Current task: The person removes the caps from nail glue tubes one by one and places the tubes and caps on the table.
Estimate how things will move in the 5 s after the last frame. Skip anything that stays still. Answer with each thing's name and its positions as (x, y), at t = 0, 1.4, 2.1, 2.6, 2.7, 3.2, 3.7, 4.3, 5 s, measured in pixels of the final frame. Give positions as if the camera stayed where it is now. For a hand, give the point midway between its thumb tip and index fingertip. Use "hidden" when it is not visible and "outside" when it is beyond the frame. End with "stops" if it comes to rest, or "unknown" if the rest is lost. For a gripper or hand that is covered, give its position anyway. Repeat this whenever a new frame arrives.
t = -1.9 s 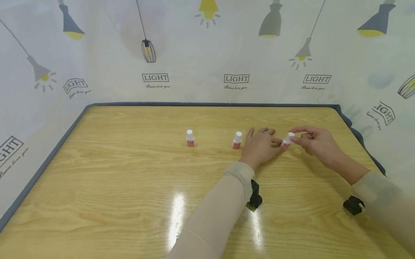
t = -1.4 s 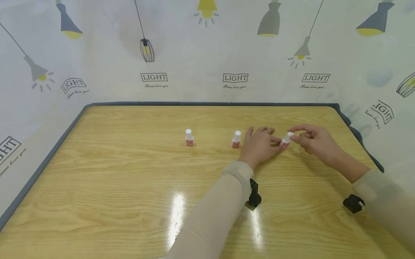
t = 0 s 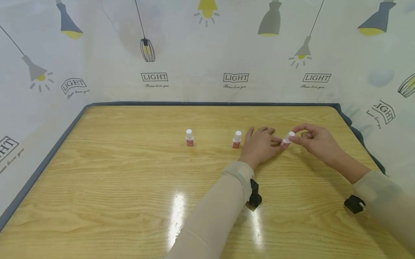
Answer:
white nail glue brush cap: (290, 135) (290, 135) (290, 135) (290, 135) (291, 134) (290, 134) (290, 134) (291, 134) (303, 128)
right hand: (287, 134) (287, 135) (287, 134) (286, 134) (285, 135) (285, 133) (285, 133) (287, 135) (300, 126)

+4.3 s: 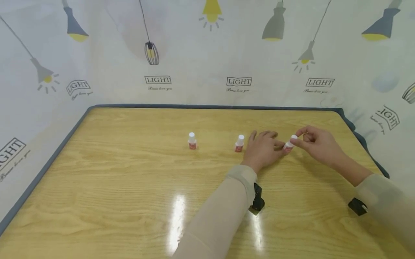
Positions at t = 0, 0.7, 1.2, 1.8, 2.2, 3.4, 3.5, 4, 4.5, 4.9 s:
white nail glue brush cap: (294, 138) (306, 132) (311, 129) (312, 129) (311, 133) (300, 147) stops
right hand: (290, 139) (303, 130) (308, 128) (308, 126) (308, 135) (292, 148) (291, 148) (290, 149) (292, 143) (292, 119)

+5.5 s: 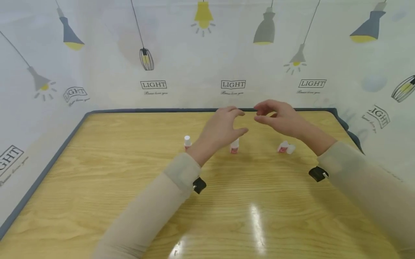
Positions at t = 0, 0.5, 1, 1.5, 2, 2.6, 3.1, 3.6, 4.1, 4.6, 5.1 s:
left hand: (245, 123) (234, 134) (233, 144) (234, 146) stops
right hand: (253, 115) (240, 122) (235, 131) (234, 136) stops

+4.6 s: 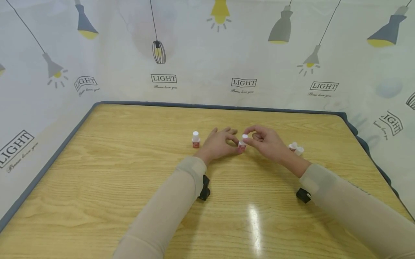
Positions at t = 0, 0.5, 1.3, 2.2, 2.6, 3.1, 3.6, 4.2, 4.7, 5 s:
white nail glue brush cap: (244, 137) (245, 137) (245, 136) (245, 137) (245, 136) (245, 136) (248, 133) (255, 127) stops
right hand: (242, 137) (241, 137) (243, 137) (243, 137) (242, 137) (242, 136) (245, 133) (253, 127) stops

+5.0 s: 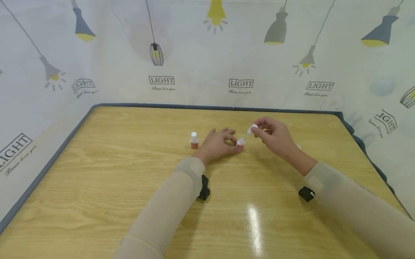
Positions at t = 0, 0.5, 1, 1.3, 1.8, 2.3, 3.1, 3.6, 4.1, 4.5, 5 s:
white nail glue brush cap: (253, 129) (258, 132) (257, 135) (255, 137) (252, 142) (249, 145) (250, 146) (251, 147) (251, 147) (251, 147) hidden
right hand: (251, 127) (258, 132) (256, 139) (251, 139) (249, 145) (246, 148) (247, 149) (256, 135) (240, 123) (224, 119) (205, 118)

